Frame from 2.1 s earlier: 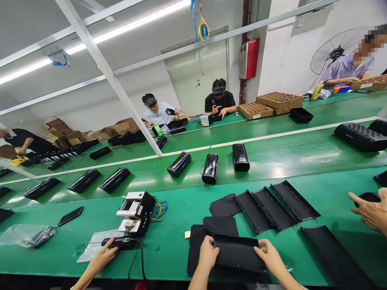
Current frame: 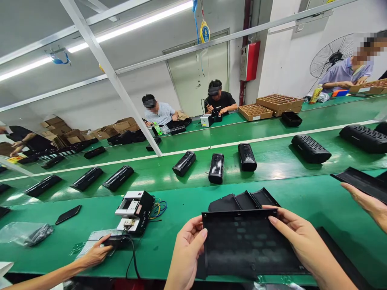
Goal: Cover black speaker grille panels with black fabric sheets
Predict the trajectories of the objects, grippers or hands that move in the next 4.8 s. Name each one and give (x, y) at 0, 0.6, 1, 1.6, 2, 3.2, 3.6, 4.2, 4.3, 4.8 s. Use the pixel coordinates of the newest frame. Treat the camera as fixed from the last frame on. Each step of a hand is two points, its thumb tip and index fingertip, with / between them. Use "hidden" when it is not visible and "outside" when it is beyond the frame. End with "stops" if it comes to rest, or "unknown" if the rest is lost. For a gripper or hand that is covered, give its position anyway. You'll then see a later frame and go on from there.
black speaker grille panel: (247, 242) (249, 242) (249, 242) (250, 237) (262, 213) (289, 199) stops
black fabric sheet: (221, 218) (221, 218) (221, 218) (221, 218) (221, 218) (222, 223) (217, 222) (223, 245) (222, 245) (231, 241)
left hand: (206, 230)/(204, 218) (207, 230)/(207, 219) (213, 226)/(213, 216) (218, 221)/(218, 213) (211, 215)/(211, 210) (210, 219)/(209, 219) (215, 220)/(211, 222) (113, 245)/(133, 234) (170, 230)/(179, 223) (224, 228)/(233, 228)
right hand: (271, 217)/(262, 208) (275, 218)/(263, 207) (278, 227)/(267, 220) (278, 225)/(271, 222) (287, 216)/(289, 213) (292, 204)/(302, 200) (237, 222)/(235, 213) (251, 224)/(227, 221) (249, 223)/(229, 220) (231, 234)/(224, 219)

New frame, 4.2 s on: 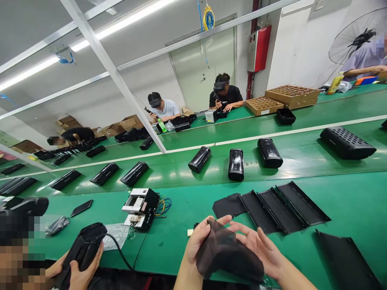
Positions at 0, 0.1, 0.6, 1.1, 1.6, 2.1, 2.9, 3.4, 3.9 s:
black fabric sheet: (227, 254) (225, 254) (236, 248) (233, 251) (236, 254) (238, 245) (240, 235) (243, 242) (244, 244)
black speaker grille panel: (237, 257) (237, 257) (237, 257) (237, 257) (236, 256) (237, 245) (239, 236) (242, 243) (243, 246)
left hand: (117, 245)/(137, 233) (172, 232)/(182, 224) (227, 232)/(238, 232) (101, 251)/(127, 250) (202, 240)/(201, 234) (214, 226)/(212, 231) (207, 229)/(201, 217) (201, 234)/(197, 218) (203, 237)/(198, 220)
right hand: (257, 229)/(232, 224) (255, 228)/(234, 223) (236, 239)/(228, 222) (243, 239)/(240, 240) (253, 250)/(259, 256) (254, 234)/(257, 237) (262, 219)/(254, 206) (271, 223)/(261, 203) (270, 224)/(258, 207)

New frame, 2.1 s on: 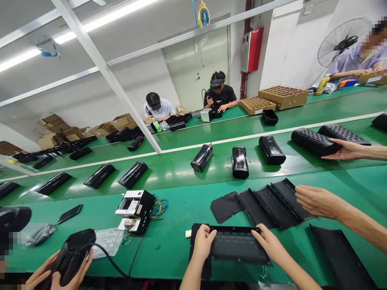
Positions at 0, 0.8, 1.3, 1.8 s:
black fabric sheet: (237, 244) (241, 235) (245, 243) (246, 244)
black speaker grille panel: (237, 245) (241, 235) (245, 243) (246, 244)
left hand: (213, 227)/(211, 231) (207, 231)/(201, 218) (202, 236)/(197, 220) (205, 240)/(198, 222)
right hand: (253, 232)/(255, 235) (263, 218)/(254, 205) (272, 221)/(261, 202) (272, 222)/(258, 205)

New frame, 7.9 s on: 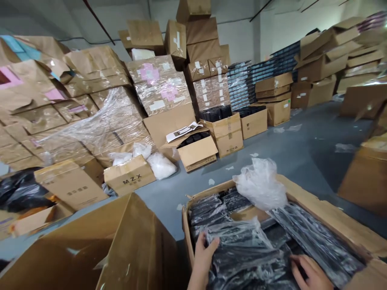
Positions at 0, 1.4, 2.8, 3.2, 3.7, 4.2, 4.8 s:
black speaker grille panel: (243, 254) (251, 270) hidden (317, 262) stops
black speaker grille panel: hidden hidden (241, 267) (240, 266) (244, 264) (243, 260) (294, 248)
bunch of clear plastic bags: hidden hidden hidden outside outside outside (209, 284)
left hand: (217, 239)/(214, 232) (225, 266)/(227, 256) (223, 287)/(218, 289) (215, 279)/(219, 289) (214, 265)/(217, 271) (208, 259)/(211, 266) (185, 255)/(187, 253)
right hand: (294, 266)/(291, 262) (280, 260)/(279, 256) unknown

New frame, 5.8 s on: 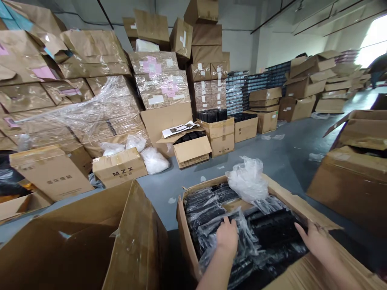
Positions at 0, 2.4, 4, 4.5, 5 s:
black speaker grille panel: (277, 228) (287, 227) (287, 227) hidden hidden
black speaker grille panel: (233, 238) (226, 218) (243, 228) (281, 224) (280, 232)
black speaker grille panel: hidden hidden hidden (236, 243) (229, 234)
bunch of clear plastic bags: (209, 259) (222, 253) (199, 244) (191, 243) (195, 253)
left hand: (234, 235)/(234, 226) (213, 211)/(208, 198) (172, 213)/(183, 219) (219, 233)/(220, 216) (215, 222)/(214, 226)
right hand: (296, 225)/(303, 222) (260, 234)/(257, 217) (263, 233)/(261, 233) (310, 217)/(312, 219) (303, 212)/(302, 217)

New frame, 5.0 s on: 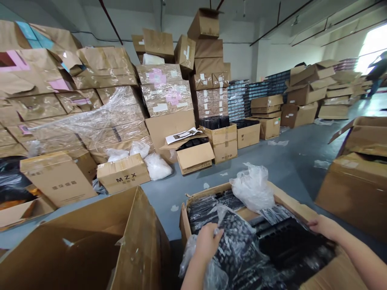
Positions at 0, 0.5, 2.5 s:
black speaker grille panel: (236, 244) (229, 241) (291, 241)
bunch of clear plastic bags: (201, 264) (222, 277) (207, 279)
left hand: (220, 230)/(220, 235) (212, 231)/(196, 219) (208, 248)/(209, 252)
right hand: (313, 221)/(313, 227) (245, 251)/(239, 249) (310, 218)/(313, 219)

